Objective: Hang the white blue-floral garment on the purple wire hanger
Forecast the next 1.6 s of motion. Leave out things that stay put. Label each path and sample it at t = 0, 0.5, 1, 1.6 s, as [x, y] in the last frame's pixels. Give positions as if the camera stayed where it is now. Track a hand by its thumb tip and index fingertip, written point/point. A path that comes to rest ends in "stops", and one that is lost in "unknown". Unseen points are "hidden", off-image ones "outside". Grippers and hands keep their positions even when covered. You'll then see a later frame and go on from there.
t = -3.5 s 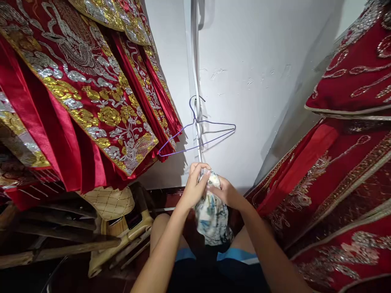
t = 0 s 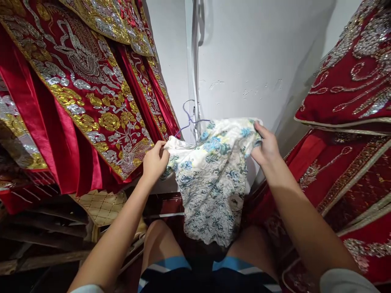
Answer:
white blue-floral garment: [211, 177] [157, 234] [204, 184] [192, 185]
purple wire hanger: [193, 127] [165, 175] [213, 125] [199, 136]
left hand: [166, 150]/[168, 148] [187, 160]/[185, 163] [160, 166]/[175, 166] [189, 200]/[182, 189]
right hand: [253, 124]/[237, 126] [205, 168]/[204, 169] [245, 143]/[244, 148] [219, 188]/[215, 191]

